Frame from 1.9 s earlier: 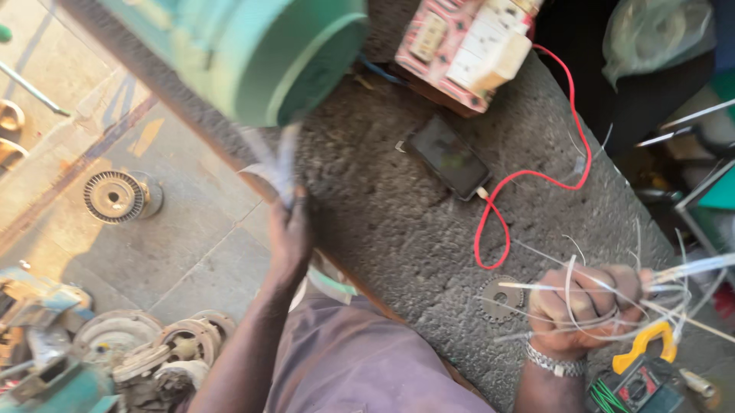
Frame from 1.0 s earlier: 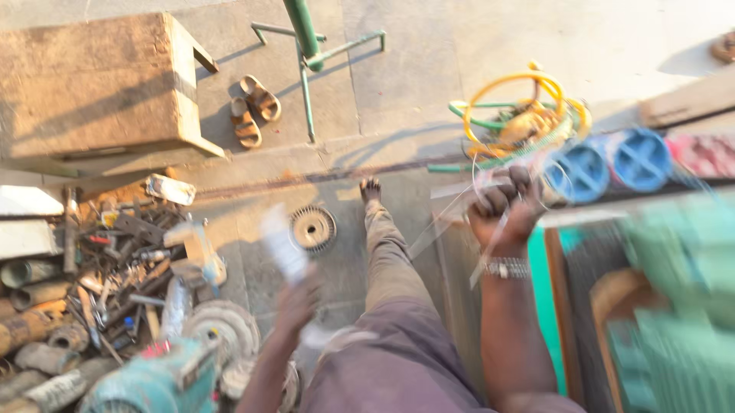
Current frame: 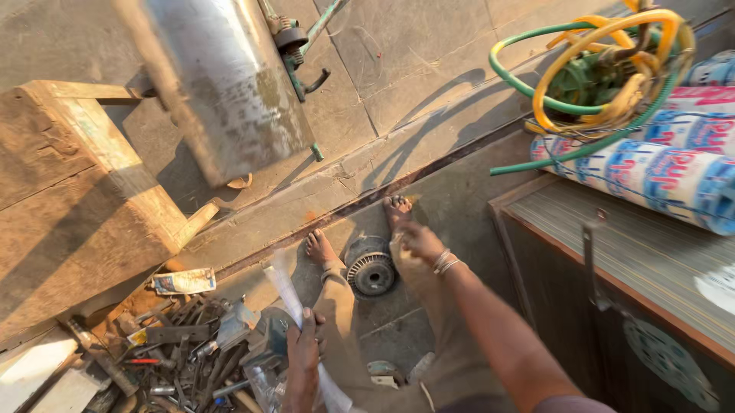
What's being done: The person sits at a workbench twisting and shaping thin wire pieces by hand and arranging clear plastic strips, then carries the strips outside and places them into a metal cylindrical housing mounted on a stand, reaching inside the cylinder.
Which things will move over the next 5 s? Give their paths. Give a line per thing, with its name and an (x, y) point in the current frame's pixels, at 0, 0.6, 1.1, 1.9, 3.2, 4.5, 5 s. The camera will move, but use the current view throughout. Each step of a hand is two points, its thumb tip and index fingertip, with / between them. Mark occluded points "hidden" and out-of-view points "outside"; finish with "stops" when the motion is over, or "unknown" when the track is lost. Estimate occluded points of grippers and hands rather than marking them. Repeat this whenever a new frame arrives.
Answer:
bundle of clear plastic strips: (301, 321) (330, 174) (322, 153) (332, 213) (295, 216) (295, 204) (291, 228)
left hand: (305, 313)/(318, 325) (333, 172)/(339, 178) (316, 130)/(328, 138) (351, 225)/(331, 191) (276, 217)/(281, 196) (295, 198)/(304, 191) (279, 211)/(278, 216)
right hand: (403, 246)/(398, 230) (350, 231)/(353, 232) (324, 152)/(307, 154) (331, 189)/(326, 194) (299, 212)/(299, 214) (314, 190)/(312, 186) (321, 192)/(319, 190)

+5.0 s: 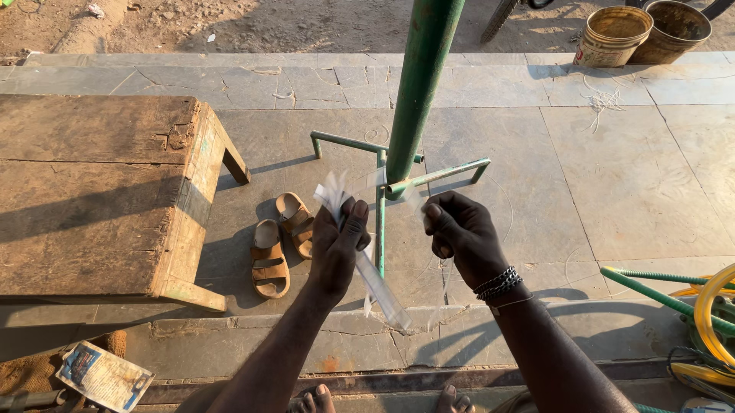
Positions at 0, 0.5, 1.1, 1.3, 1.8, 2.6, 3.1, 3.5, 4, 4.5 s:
bundle of clear plastic strips: (358, 250) (344, 244) (370, 271) (366, 271) (380, 231) (336, 216) (334, 196) (329, 201) (322, 209) (309, 203)
single clear plastic strip: (419, 209) (408, 239) (401, 261) (407, 260) (422, 256) (483, 238) (482, 112) (496, 93) (510, 95) (514, 77)
left hand: (362, 208)/(354, 220) (367, 235)/(380, 219) (381, 266)/(393, 255) (382, 265)/(392, 253) (382, 220)/(393, 219) (367, 200)/(383, 206) (354, 184)/(374, 200) (351, 194)/(368, 209) (347, 200)/(361, 214) (335, 195)/(347, 209)
right hand: (433, 208)/(426, 214) (421, 230)/(422, 238) (390, 272)/(392, 250) (392, 267)/(395, 250) (395, 231)/(396, 220) (498, 114)/(511, 115) outside outside outside outside

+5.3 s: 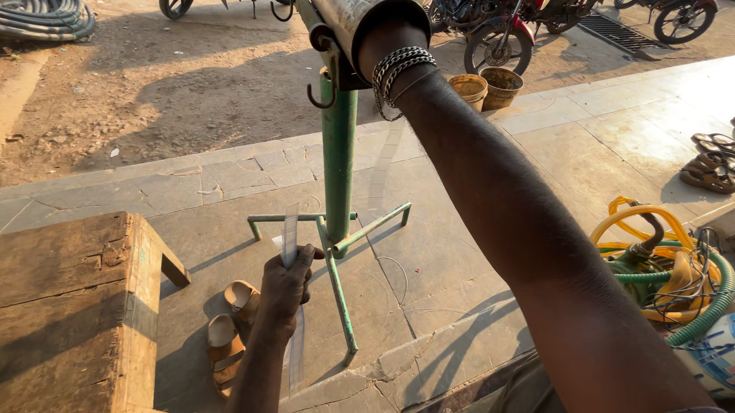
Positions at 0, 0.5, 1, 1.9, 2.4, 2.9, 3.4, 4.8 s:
single clear plastic strip: (387, 155) (400, 135) (406, 132) (423, 122) (423, 126) (418, 125) hidden hidden
left hand: (311, 246)/(322, 254) (310, 246)/(322, 255) (311, 244)/(322, 255) (314, 243)/(326, 255) (310, 246)/(323, 256) (311, 245)/(324, 257) (311, 249)/(322, 261) (310, 256)/(319, 269)
right hand: (375, 52)/(382, 46) (380, 58)/(387, 53) (380, 56)/(386, 51) (389, 63)/(394, 57) (388, 66)/(392, 61) (383, 65)/(391, 60) (365, 53)/(372, 46) (373, 123)/(358, 61)

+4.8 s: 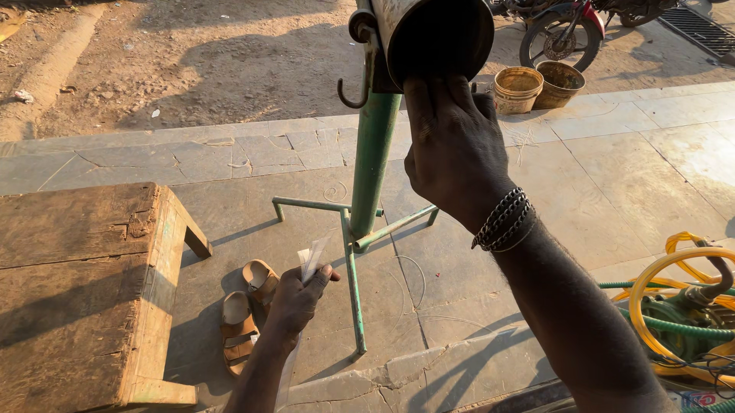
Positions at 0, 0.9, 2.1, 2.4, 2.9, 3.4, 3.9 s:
bundle of clear plastic strips: (308, 273) (328, 265) (329, 251) (331, 244) (329, 244) (323, 241) (316, 242)
left hand: (329, 268)/(336, 281) (346, 264)/(351, 277) (342, 250)/(351, 269) (344, 239)/(353, 260) (340, 241)/(348, 262) (334, 239)/(344, 256) (328, 239)/(336, 255)
right hand: (418, 141)/(411, 67) (412, 138)/(422, 62) (360, 144)/(381, 96) (348, 137)/(363, 134) (359, 135)/(375, 116) (356, 134)/(375, 114) (323, 145)/(339, 131)

